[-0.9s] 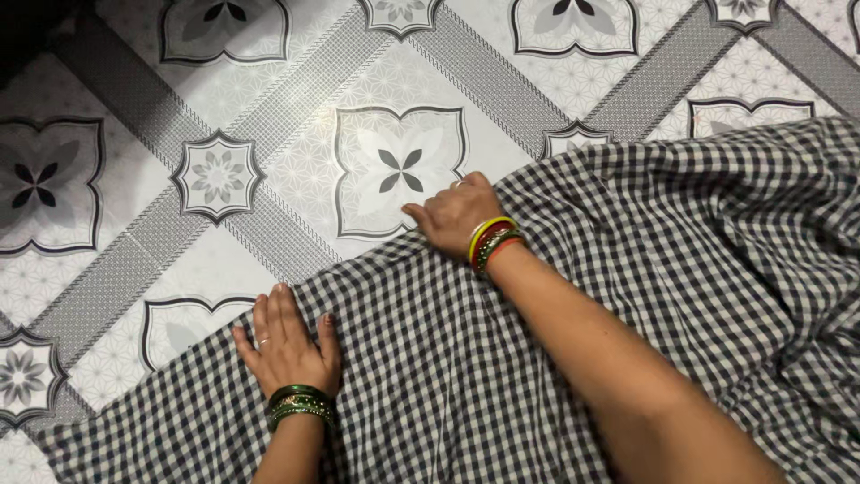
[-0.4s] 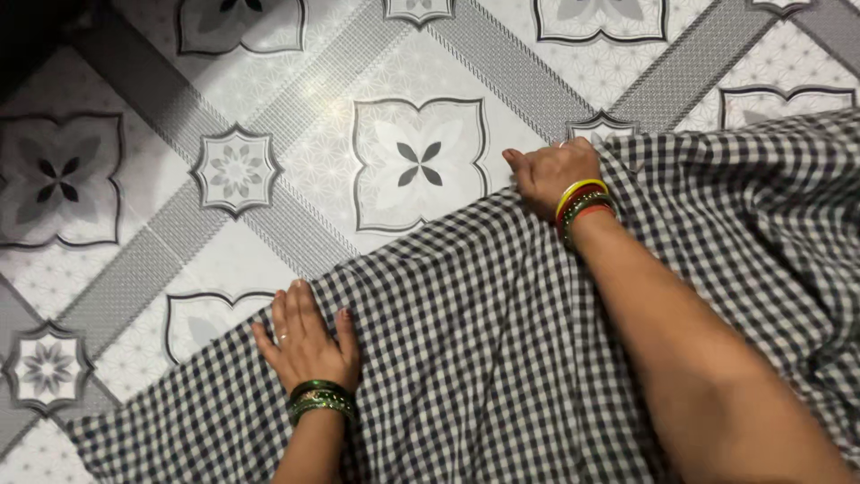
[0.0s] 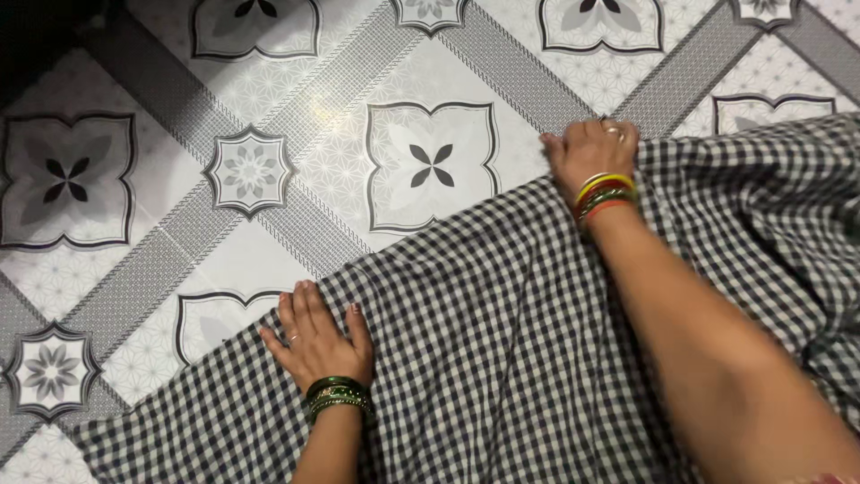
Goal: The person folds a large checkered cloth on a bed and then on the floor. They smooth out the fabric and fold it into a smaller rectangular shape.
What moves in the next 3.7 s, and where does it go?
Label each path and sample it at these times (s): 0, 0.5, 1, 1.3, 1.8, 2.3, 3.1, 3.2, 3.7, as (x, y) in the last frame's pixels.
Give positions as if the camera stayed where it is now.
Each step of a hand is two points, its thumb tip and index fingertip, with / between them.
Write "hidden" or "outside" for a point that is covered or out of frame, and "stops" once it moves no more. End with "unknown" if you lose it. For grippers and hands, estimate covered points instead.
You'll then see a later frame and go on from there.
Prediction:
black and white checkered cloth: (558, 363) (577, 401) (589, 316) (594, 294) (652, 224) (654, 159) (698, 133) (675, 147) (701, 155)
left hand: (350, 310)/(306, 285) (344, 303)/(296, 277) (412, 390)/(372, 361) (417, 366)/(378, 333) (466, 174)/(435, 132) (489, 102)/(460, 56) (460, 175)/(425, 143) (458, 176)/(421, 146) (469, 178)/(426, 145)
right hand: (549, 147)/(570, 148) (510, 287)/(525, 238) (463, 344)/(488, 289) (459, 323)/(479, 273) (526, 151)/(552, 111) (516, 130)/(538, 90) (594, 95)/(610, 52) (673, 83)/(701, 41) (547, 168)/(552, 130)

